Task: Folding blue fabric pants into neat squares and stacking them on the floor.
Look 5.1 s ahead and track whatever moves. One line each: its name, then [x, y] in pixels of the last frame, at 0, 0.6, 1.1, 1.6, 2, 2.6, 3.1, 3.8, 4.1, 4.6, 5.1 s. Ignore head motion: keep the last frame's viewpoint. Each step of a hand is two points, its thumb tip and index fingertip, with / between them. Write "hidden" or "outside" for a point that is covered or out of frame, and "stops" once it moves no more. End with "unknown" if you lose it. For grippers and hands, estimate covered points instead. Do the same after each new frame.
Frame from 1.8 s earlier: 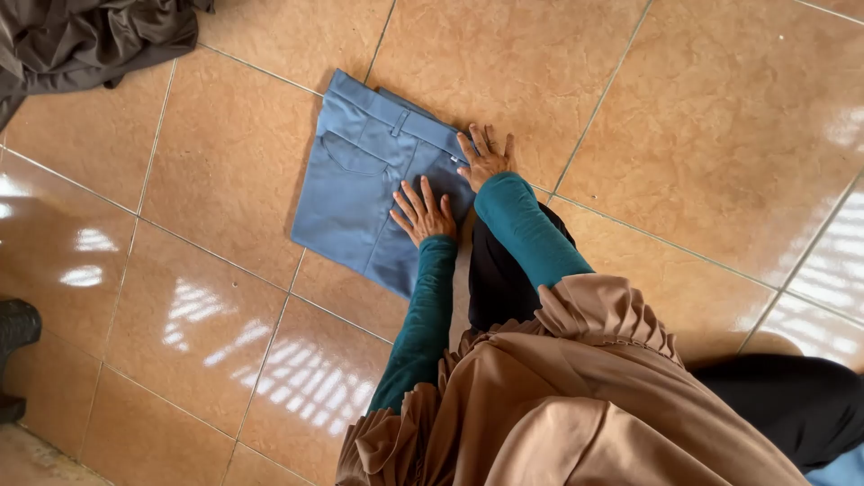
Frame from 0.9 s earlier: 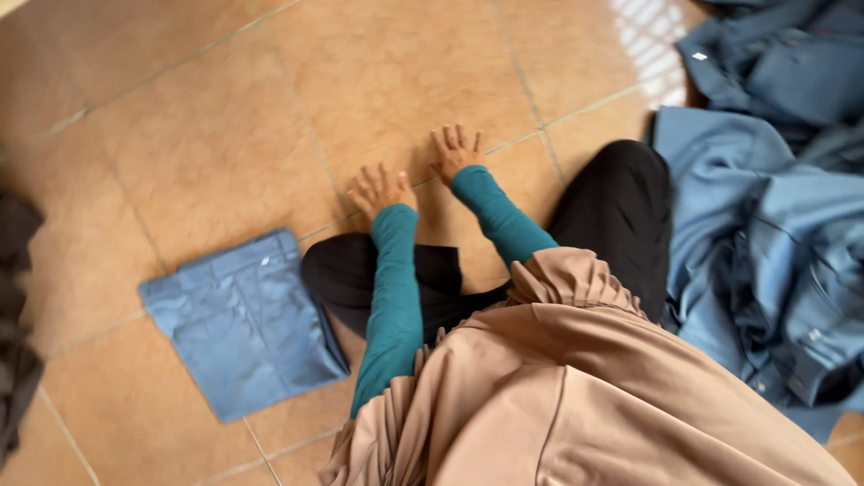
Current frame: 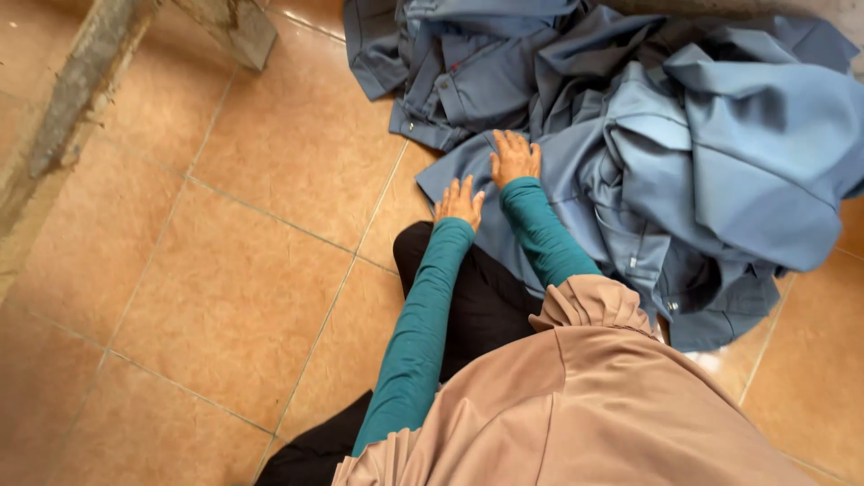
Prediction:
blue fabric pants: [506, 16] outside [508, 58] [466, 130] [452, 171] [379, 283] [356, 324] [317, 405] [319, 401] [293, 417] [261, 434]
left hand: [483, 195]/[470, 176] [463, 134]/[453, 139] [423, 139]/[426, 136] [384, 198]/[366, 210] [330, 297]/[313, 313] [306, 452]/[325, 460] [321, 423]/[344, 421] [342, 432]/[369, 411] [353, 385]/[377, 380] [292, 417]/[315, 394] [231, 444]/[254, 420]
right hand: [491, 154]/[495, 129] [489, 41]/outside [462, 97]/[454, 93] [434, 187]/[414, 173] [418, 252]/[386, 242] [349, 375]/[325, 381] [392, 364]/[350, 358] [358, 402]/[342, 396] [396, 318]/[366, 308] [421, 331]/[397, 321] [390, 266]/[382, 266]

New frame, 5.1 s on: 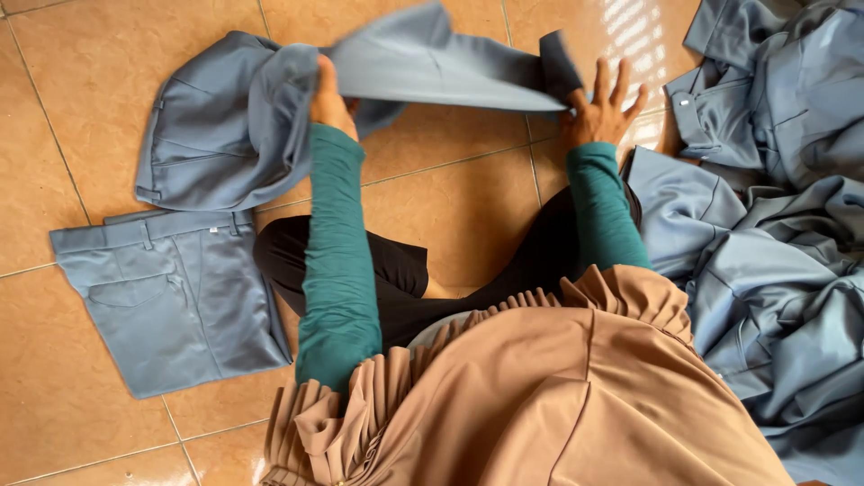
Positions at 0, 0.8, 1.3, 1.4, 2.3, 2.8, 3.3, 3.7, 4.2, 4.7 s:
blue fabric pants: [344, 88] [332, 132] [349, 122] [347, 120] [350, 125] [349, 127] [357, 123] [354, 115] stops
left hand: [320, 62]/[338, 67] [267, 179]/[254, 210] [386, 171]/[367, 146] [389, 173]/[371, 148] [391, 161]/[369, 140] [397, 166]/[378, 141] [400, 167]/[383, 142] [451, 155]/[442, 128] [392, 113]/[375, 84] [393, 74]/[377, 42]
right hand: [573, 111]/[575, 104] [510, 147]/[532, 144] [531, 145]/[564, 109] [532, 143]/[550, 116] [535, 115]/[545, 113] [529, 131]/[548, 121] [532, 126]/[552, 126] [507, 117]/[528, 92] [516, 102]/[536, 76] [505, 80]/[522, 53]

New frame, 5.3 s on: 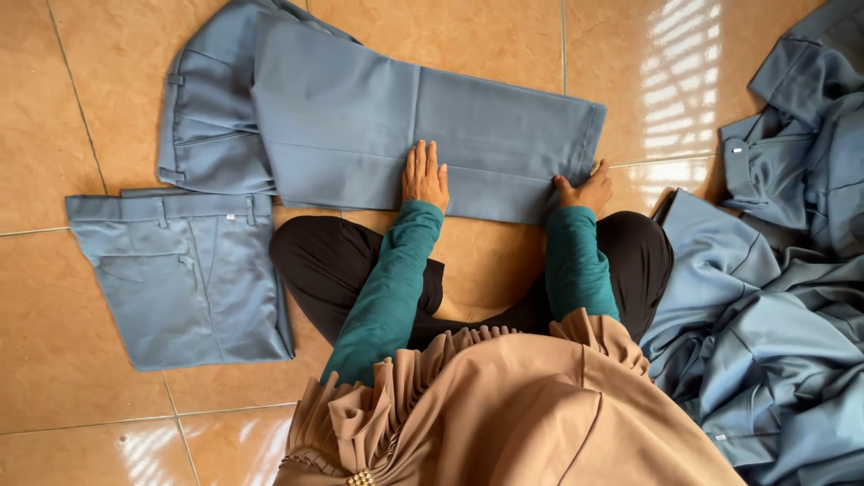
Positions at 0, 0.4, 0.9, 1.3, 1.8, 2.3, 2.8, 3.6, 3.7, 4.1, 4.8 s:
blue fabric pants: [375, 128] [393, 140] [482, 161] [423, 156] [395, 147] [394, 134] [394, 134] [398, 136] [401, 141] [448, 161] [444, 149]
left hand: [445, 164]/[433, 141] [455, 157]/[436, 139] [618, 173]/[607, 159] [530, 137]/[538, 137] [421, 170]/[407, 153] [477, 175]/[473, 147] [491, 129]/[483, 95] [447, 204]/[422, 178] [448, 205]/[425, 177] [492, 220]/[466, 183] [500, 254]/[486, 252]
right hand: [557, 177]/[605, 158] [585, 179]/[606, 165] [745, 233]/[776, 200] [585, 171]/[611, 135] [516, 179]/[525, 163] [496, 170]/[509, 143] [508, 133]/[527, 104] [572, 180]/[598, 163] [565, 188]/[584, 174] [622, 216]/[631, 199] [432, 202]/[440, 162]

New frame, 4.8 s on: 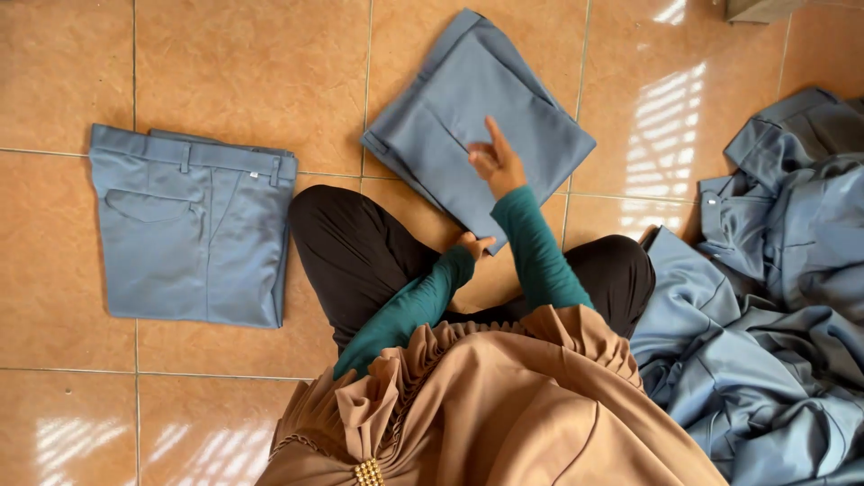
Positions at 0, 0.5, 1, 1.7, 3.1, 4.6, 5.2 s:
blue fabric pants: [478, 128] [472, 124] [477, 122] [433, 140] [501, 144] [507, 104] [507, 104]
left hand: [506, 241]/[490, 241] [422, 130]/[407, 129] [408, 148]/[383, 147] [445, 137]/[411, 128] [427, 183]/[402, 143] [456, 147]/[448, 121] [460, 150]/[450, 121]
right hand: [472, 157]/[489, 121] [489, 221]/[492, 194] [467, 224]/[491, 191] [465, 242]/[463, 234] [549, 223]/[573, 206] [490, 85]/[505, 56] [445, 65]/[456, 38]

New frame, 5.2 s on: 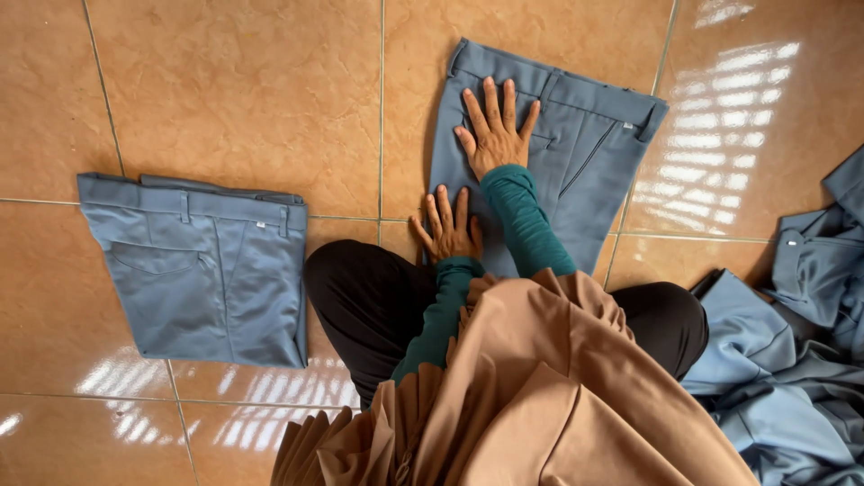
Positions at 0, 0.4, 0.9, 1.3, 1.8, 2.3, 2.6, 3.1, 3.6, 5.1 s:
blue fabric pants: [537, 159] [537, 159] [537, 159] [527, 185] [510, 194] [363, 264] [223, 321] [191, 346] [204, 337] [202, 360]
left hand: [475, 219]/[463, 189] [473, 223]/[465, 195] [473, 221]/[462, 192] [457, 219]/[420, 203] [452, 215]/[432, 204] [289, 247]/[267, 231] [152, 340]/[129, 338] [139, 372]/[121, 371] [158, 373]/[110, 389] [316, 276]/[296, 252]
right hand: [455, 129]/[469, 89] [495, 201]/[511, 169] [541, 214]/[566, 186] [577, 221]/[619, 200] [542, 235]/[559, 218] [405, 288]/[412, 267] [285, 345]/[294, 314] [256, 381]/[273, 343] [289, 363]/[298, 328] [324, 271]/[321, 240]

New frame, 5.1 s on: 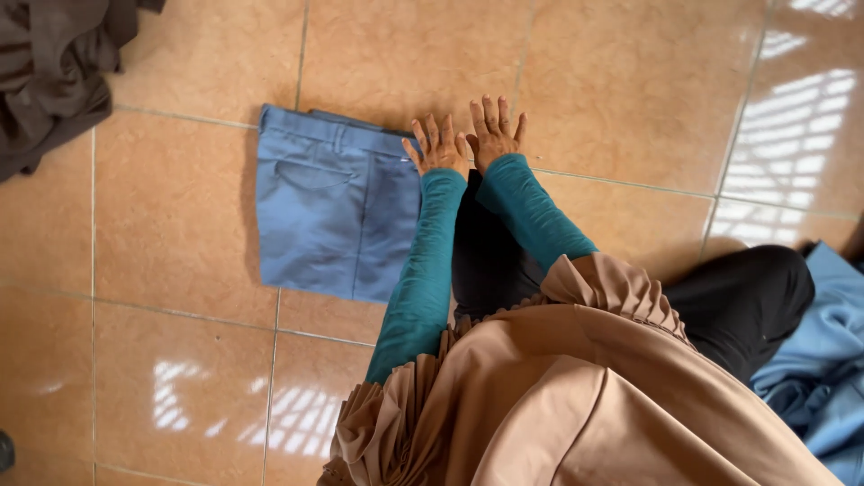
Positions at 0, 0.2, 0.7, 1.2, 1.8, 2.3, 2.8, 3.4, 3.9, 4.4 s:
blue fabric pants: outside outside outside outside outside outside outside outside outside [839, 190]
left hand: [462, 135]/[446, 115] [480, 141]/[464, 122] [583, 151]/[575, 128] [753, 202]/[760, 177] [853, 268]/[841, 259] outside/[813, 186] [786, 195]/[780, 171] [785, 184]/[749, 191] [776, 137]/[789, 148] [660, 121]/[619, 138]
right hand: [468, 135]/[472, 101] [491, 143]/[498, 109] [600, 153]/[627, 124] [761, 203]/[805, 192] outside [820, 231]/[830, 226] outside outside [857, 212]/outside [771, 215]/[773, 194]

